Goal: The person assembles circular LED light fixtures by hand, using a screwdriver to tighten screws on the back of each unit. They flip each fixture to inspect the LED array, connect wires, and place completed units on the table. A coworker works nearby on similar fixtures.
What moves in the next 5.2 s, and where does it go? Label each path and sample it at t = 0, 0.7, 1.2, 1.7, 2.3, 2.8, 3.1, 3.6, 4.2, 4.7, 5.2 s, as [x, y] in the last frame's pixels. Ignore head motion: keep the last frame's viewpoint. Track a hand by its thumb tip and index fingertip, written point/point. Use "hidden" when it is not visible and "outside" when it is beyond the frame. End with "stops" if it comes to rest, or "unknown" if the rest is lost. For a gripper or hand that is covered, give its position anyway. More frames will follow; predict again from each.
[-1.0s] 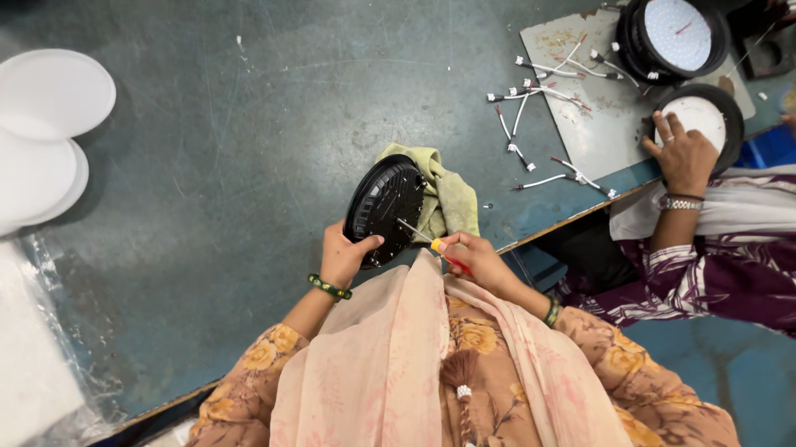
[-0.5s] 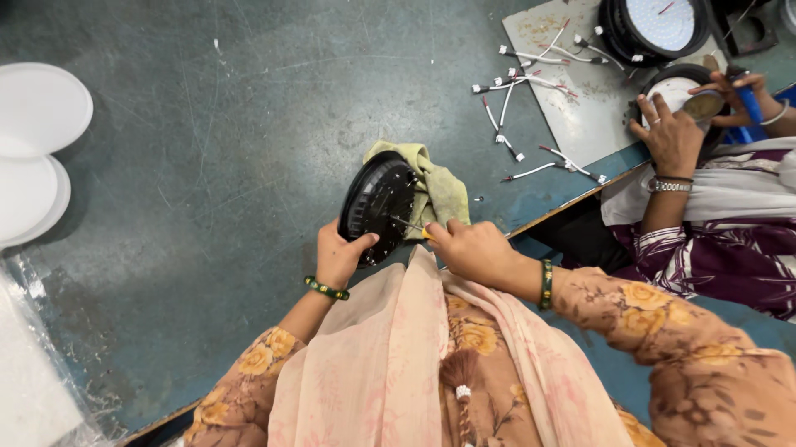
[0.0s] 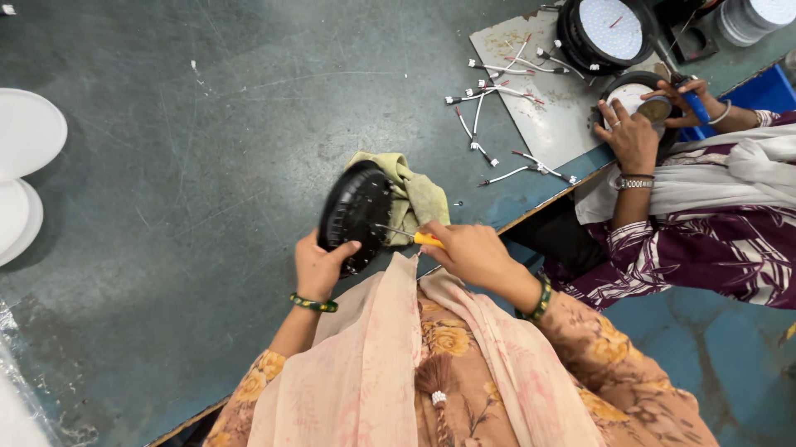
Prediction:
large round black LED fixture: [356, 217] [298, 239] [276, 247] [300, 242] [309, 222] [326, 227] [330, 227] [338, 228] [336, 238] [324, 235] [324, 234]
yellow and red screwdriver: [418, 238] [431, 182] [416, 183] stops
short white wire with connector: [544, 168] [544, 168] [544, 168] [542, 162] [409, 214] [370, 254] [371, 256] [375, 259] [382, 264] [384, 260] [381, 257]
left hand: [353, 243]/[345, 233] [287, 261]/[275, 240] [266, 266]/[252, 249] [296, 261]/[282, 248] [310, 253]/[296, 235] [332, 262]/[318, 240] [335, 262]/[323, 239] [345, 268]/[336, 256] [334, 278]/[322, 260] [328, 276]/[316, 253] [325, 272]/[314, 256]
right hand: [427, 253]/[428, 234] [434, 193]/[433, 179] [535, 183]/[537, 177] [530, 145]/[531, 148] [409, 206]/[407, 199] [365, 233]/[365, 226] [365, 235]/[363, 228] [365, 244]/[375, 240] [355, 247]/[349, 248] [348, 253]/[352, 248] [351, 255]/[346, 243]

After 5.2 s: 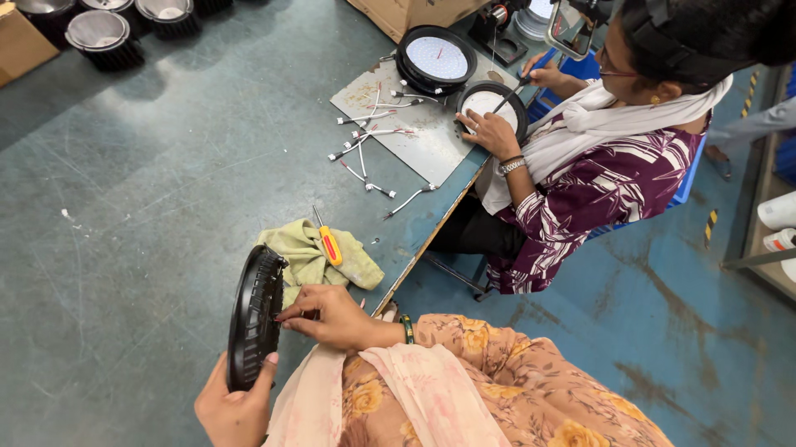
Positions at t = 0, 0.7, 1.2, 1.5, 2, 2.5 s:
large round black LED fixture: [256, 319] [311, 306] [332, 289] [330, 288] [296, 291] [325, 296]
short white wire with connector: [308, 315] hidden hidden hidden [313, 282] [336, 285]
left hand: [271, 356]/[254, 345] [295, 378]/[309, 348] [314, 367]/[327, 341] [313, 364]/[324, 340] [298, 350]/[296, 331] [308, 376]/[311, 350]
right hand: [291, 328]/[282, 317] [390, 245]/[390, 230] [378, 150]/[347, 163] [323, 138]/[310, 166] [388, 25]/[399, 38] [446, 84]/[451, 89]

